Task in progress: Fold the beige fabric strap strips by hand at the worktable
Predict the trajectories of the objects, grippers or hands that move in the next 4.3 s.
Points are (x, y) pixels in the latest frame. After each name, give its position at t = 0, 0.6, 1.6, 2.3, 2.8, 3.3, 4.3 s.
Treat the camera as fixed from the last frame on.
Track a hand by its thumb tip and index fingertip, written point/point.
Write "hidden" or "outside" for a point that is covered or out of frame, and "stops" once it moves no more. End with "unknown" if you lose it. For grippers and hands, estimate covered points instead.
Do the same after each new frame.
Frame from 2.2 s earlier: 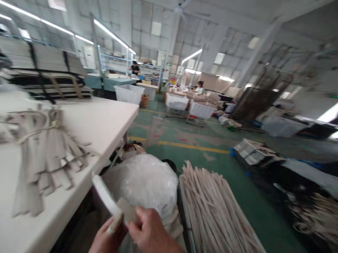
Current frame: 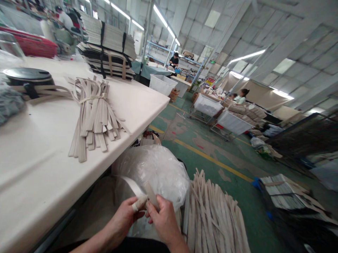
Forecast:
beige fabric strap: (136, 188) (134, 188) (139, 198) (142, 202) (159, 212) (143, 225) (149, 195)
flat beige stick: (152, 195) (155, 194) (167, 206) (151, 195) (187, 201) (184, 198) (164, 190)
left hand: (145, 195)/(147, 201) (144, 196)/(146, 197) (139, 193)/(140, 194) (148, 206)/(146, 214) (140, 190)/(144, 194) (145, 184)/(149, 183) (151, 205)/(149, 212)
right hand: (148, 201)/(148, 207) (149, 198)/(149, 207) (156, 203)/(148, 201) (147, 201)/(144, 192) (177, 204)/(169, 205) (175, 199)/(165, 209) (151, 198)/(152, 184)

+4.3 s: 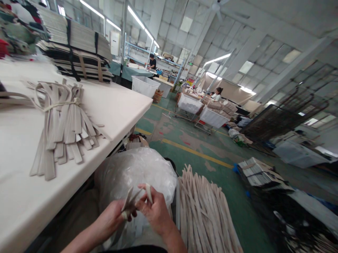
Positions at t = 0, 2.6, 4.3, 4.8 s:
beige fabric strap: (134, 200) (225, 244) hidden hidden
flat beige stick: (149, 192) (249, 248) hidden (173, 204)
clear plastic sleeve: hidden hidden (120, 204) (129, 212)
left hand: (137, 210)/(136, 217) (125, 217)/(126, 207) (118, 206)/(118, 203) (132, 220)/(128, 220)
right hand: (136, 203)/(138, 188) (238, 228)/(236, 228) unknown

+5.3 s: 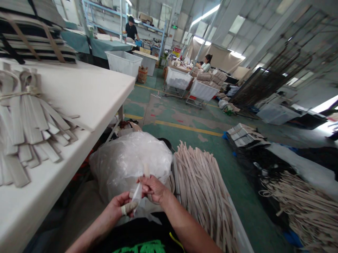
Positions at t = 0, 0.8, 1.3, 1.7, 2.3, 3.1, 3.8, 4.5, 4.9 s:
flat beige stick: (147, 171) (152, 146) (147, 173) (141, 181) (142, 179) (134, 194) (135, 190) (133, 192) (130, 183)
clear plastic sleeve: (137, 193) (140, 178) (121, 177) (125, 176) (132, 174) (126, 170) (126, 172) (126, 172) (123, 170)
left hand: (138, 204)/(138, 205) (140, 208)/(136, 211) (126, 182)/(126, 183) (129, 183)/(132, 186) (136, 188)/(137, 190) (129, 184)/(127, 184) (129, 185)/(129, 185) (129, 185)/(129, 186) (132, 186)/(132, 190)
right hand: (140, 178)/(135, 184) (141, 150)/(138, 155) (139, 179)/(137, 189) (130, 187)/(131, 195) (134, 183)/(134, 192) (124, 208)/(124, 220) (126, 203)/(127, 216) (128, 202)/(128, 208) (132, 190)/(132, 201)

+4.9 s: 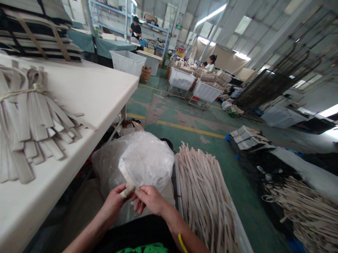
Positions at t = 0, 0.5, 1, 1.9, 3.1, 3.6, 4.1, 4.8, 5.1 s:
clear plastic sleeve: (125, 170) (123, 170) (115, 172) (121, 174) (117, 175) (121, 175) (117, 174) (117, 173) (119, 172)
left hand: (133, 187)/(133, 190) (133, 187)/(134, 185) (126, 182)/(128, 180) (127, 181)/(130, 179) (126, 183)/(129, 182) (134, 187)/(138, 196) (127, 184)/(131, 183) (125, 182)/(128, 181) (128, 184)/(131, 183)

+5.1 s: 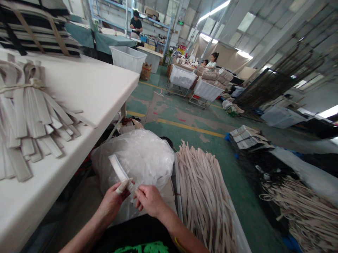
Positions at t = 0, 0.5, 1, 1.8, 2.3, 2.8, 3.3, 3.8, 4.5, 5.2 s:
clear plastic sleeve: (119, 170) (115, 174) (114, 170) (118, 174) (118, 172) (120, 174) (119, 174) (118, 174) (116, 175) (113, 177)
left hand: (128, 183)/(132, 182) (124, 178)/(123, 176) (124, 181)/(127, 178) (124, 180)/(124, 176) (132, 187)/(134, 185) (130, 184)/(132, 182) (128, 183)/(131, 181) (126, 182)/(129, 180) stops
right hand: (135, 192)/(133, 201) (133, 192)/(132, 201) (137, 186)/(132, 190) (132, 192)/(132, 201) (134, 189)/(133, 197) (132, 191)/(132, 199) (133, 191)/(133, 199) (132, 192)/(131, 200) stops

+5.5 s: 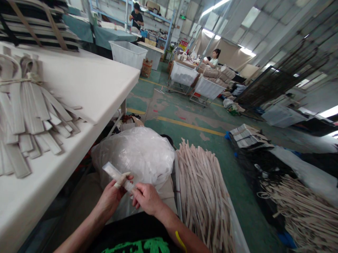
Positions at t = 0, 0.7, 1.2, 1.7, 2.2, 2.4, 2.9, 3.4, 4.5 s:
left hand: (127, 179)/(129, 175) (129, 178)/(130, 177) (128, 178)/(129, 175) (128, 179)/(129, 177) (124, 177)/(131, 176) (129, 180)/(136, 179) (127, 180)/(134, 180) stops
right hand: (132, 191)/(131, 198) (132, 191)/(133, 198) (131, 191)/(132, 198) (132, 191)/(133, 198) (128, 197)/(128, 195) (128, 194)/(127, 196) stops

